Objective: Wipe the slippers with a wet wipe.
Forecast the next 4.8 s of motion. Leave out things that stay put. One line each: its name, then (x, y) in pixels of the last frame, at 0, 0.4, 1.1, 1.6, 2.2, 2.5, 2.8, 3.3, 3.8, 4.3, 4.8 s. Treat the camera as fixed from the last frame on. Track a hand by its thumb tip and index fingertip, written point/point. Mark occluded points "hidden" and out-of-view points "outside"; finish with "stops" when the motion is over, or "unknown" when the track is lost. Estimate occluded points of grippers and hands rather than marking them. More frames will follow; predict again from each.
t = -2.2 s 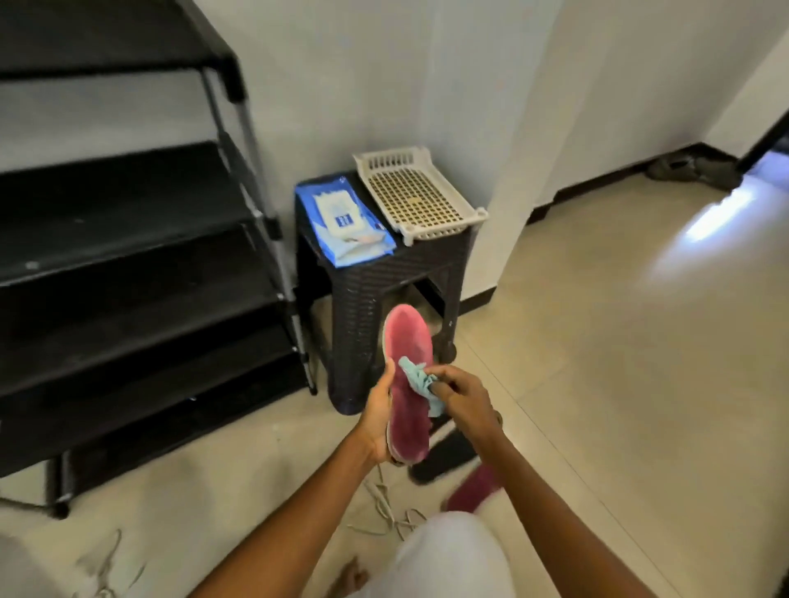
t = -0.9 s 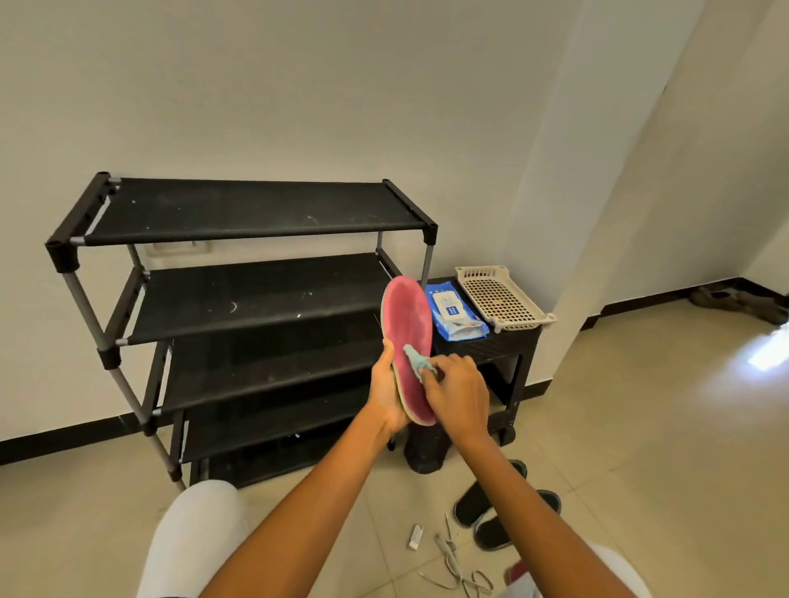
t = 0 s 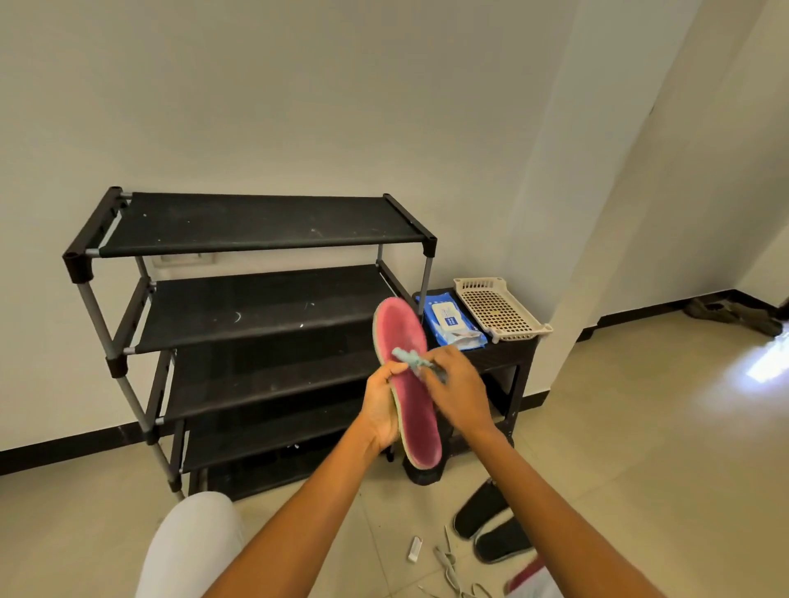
pink insole: (408, 382) (400, 391) (399, 385) (407, 401) (384, 397) (397, 405) (385, 400) (384, 410) (386, 402) (381, 409) (383, 398)
light blue wet wipe: (413, 360) (399, 375) (392, 360) (400, 348) (382, 388) (411, 333) (387, 402) (392, 393) (385, 391) (372, 406) (372, 405)
left hand: (413, 366)/(431, 369) (391, 354)/(421, 368) (387, 341)/(420, 354) (391, 333)/(433, 351) (368, 330)/(410, 347) (386, 338)/(421, 346) (373, 330)/(413, 350) (367, 340)/(412, 361) (370, 335)/(411, 355) (360, 340)/(402, 359) (358, 332)/(403, 352)
right hand: (417, 363)/(420, 362) (399, 373)/(404, 375) (391, 370)/(391, 368) (409, 352)/(402, 346) (390, 396)/(386, 392) (417, 332)/(418, 329) (380, 390)/(392, 396) (383, 378)/(386, 389) (385, 389)/(384, 399) (382, 400)/(377, 400) (382, 398)/(380, 399)

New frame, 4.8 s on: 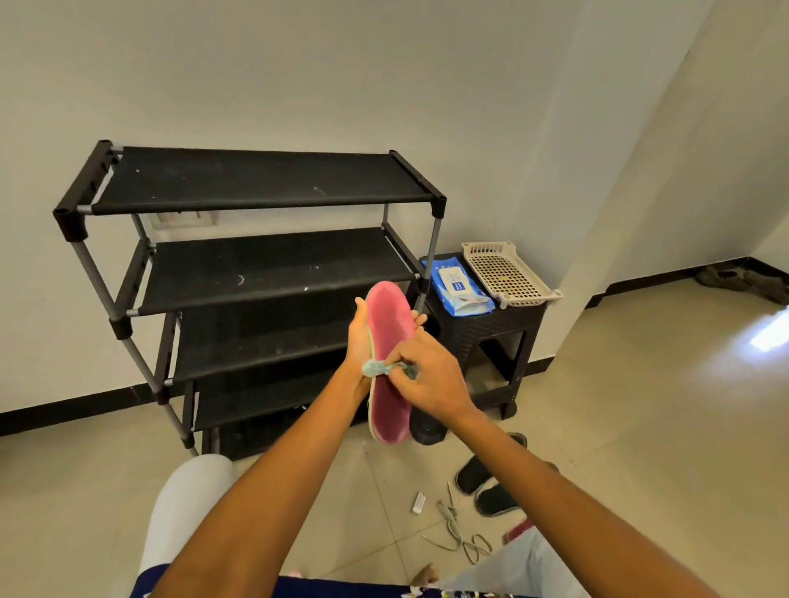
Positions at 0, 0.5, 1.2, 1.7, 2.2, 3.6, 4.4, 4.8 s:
pink insole: (390, 361) (388, 348) (383, 341) (387, 336) (387, 338) (303, 461) (280, 490) (316, 431)
light blue wet wipe: (380, 367) (401, 315) (373, 335) (374, 332) (387, 342) (326, 491) (315, 480) (333, 411)
left hand: (364, 295)/(410, 315) (375, 308)/(404, 318) (379, 308)/(408, 322) (374, 308)/(407, 322) (371, 312)/(408, 324) (301, 444)/(313, 448) (272, 472)/(283, 473) (301, 406)/(327, 410)
right hand: (390, 361)/(387, 361) (413, 325)/(408, 323) (384, 344)/(376, 335) (389, 345)/(378, 336) (405, 349)/(388, 336) (330, 465)/(325, 470) (314, 483)/(320, 484) (325, 419)/(329, 406)

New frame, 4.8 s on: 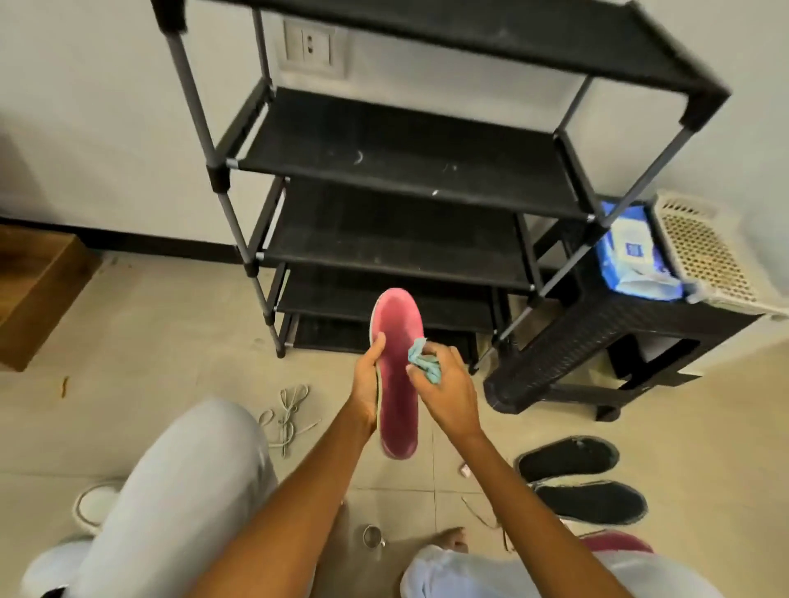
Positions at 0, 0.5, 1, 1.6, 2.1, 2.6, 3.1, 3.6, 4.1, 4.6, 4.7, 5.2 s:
pink insole: (396, 372) (434, 341) (468, 310) (508, 298) (532, 310) (545, 315) (557, 346) (560, 343) (557, 343) (596, 386) (600, 395) (642, 515)
light blue wet wipe: (424, 361) (442, 408) (441, 376) (549, 322) (611, 341) (602, 346) (649, 324) (600, 378) (610, 401) (643, 426) (644, 424) (645, 535)
left hand: (387, 338)/(415, 354) (419, 292)/(469, 322) (477, 288)/(511, 319) (506, 282)/(556, 309) (526, 300)/(570, 324) (539, 302)/(579, 332) (574, 361)/(595, 367) (564, 331)/(592, 357) (558, 329)/(585, 356) (602, 373)/(618, 404) (608, 384)/(620, 408) (635, 499)/(639, 505)
right hand: (410, 365)/(418, 350) (437, 419)/(419, 392) (448, 404)/(428, 377) (537, 337)/(543, 312) (608, 364)/(584, 345) (603, 373)/(576, 352) (635, 352)/(628, 325) (626, 380)/(595, 368) (622, 403)/(593, 388) (654, 431)/(640, 441) (653, 418)/(640, 428) (642, 539)/(640, 535)

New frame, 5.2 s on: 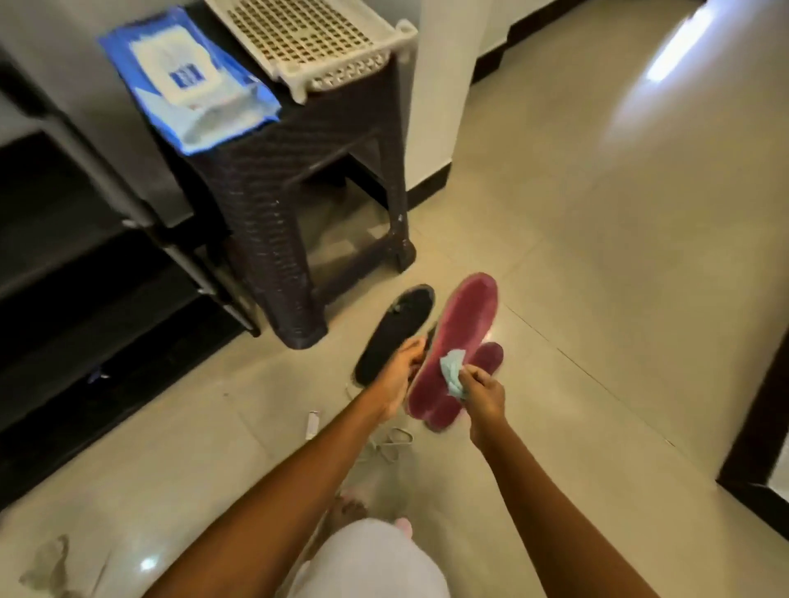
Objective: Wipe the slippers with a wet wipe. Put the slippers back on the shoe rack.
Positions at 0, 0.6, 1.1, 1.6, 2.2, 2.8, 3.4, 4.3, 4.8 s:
pink insole: (454, 343) (501, 411) stops
light blue wet wipe: (452, 371) (499, 427) (493, 394) (424, 325) (259, 93) (217, 87) (227, 76) (212, 78) (212, 78)
blue wet wipe pack: (189, 79) (189, 79) (189, 79) (189, 79) (189, 79) (148, 21) stops
left hand: (427, 346)/(439, 343) (473, 408)/(464, 417) (484, 400)/(486, 397) (418, 319)/(412, 321) (211, 153)/(184, 108) (191, 107)/(163, 34) (222, 151)/(206, 96) (355, 315)/(360, 308) (369, 351)/(365, 342)
right hand: (455, 374)/(451, 372) (501, 428)/(497, 433) (491, 405)/(490, 399) (414, 340)/(413, 322) (241, 92)/(258, 72) (233, 93)/(218, 67) (232, 121)/(215, 84) (408, 334)/(408, 321) (413, 378)/(416, 384)

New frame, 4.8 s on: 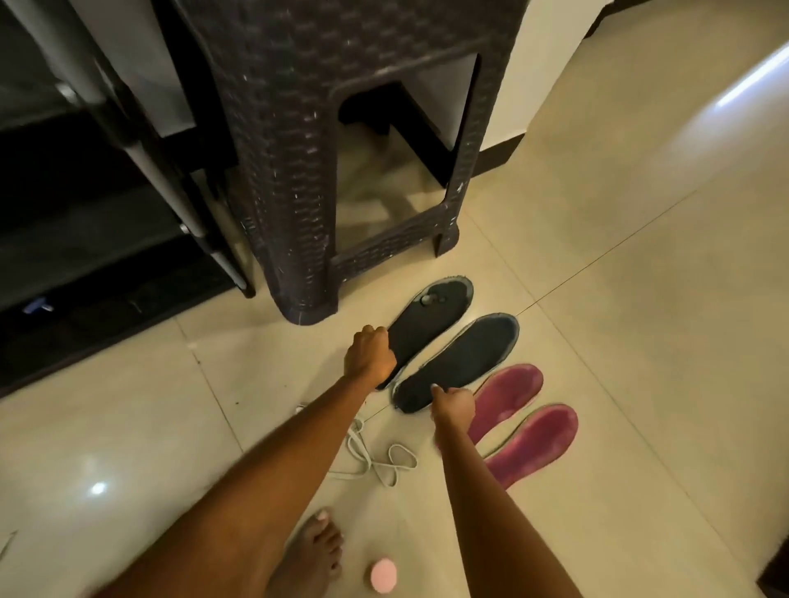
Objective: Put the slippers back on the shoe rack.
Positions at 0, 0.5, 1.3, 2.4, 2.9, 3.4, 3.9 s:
black insole with torn patch: (419, 325) (427, 329) outside hidden hidden hidden hidden
left hand: (386, 347)/(383, 334) (392, 351)/(389, 329) outside unknown
right hand: (431, 390)/(432, 396) (434, 386)/(433, 395) outside unknown

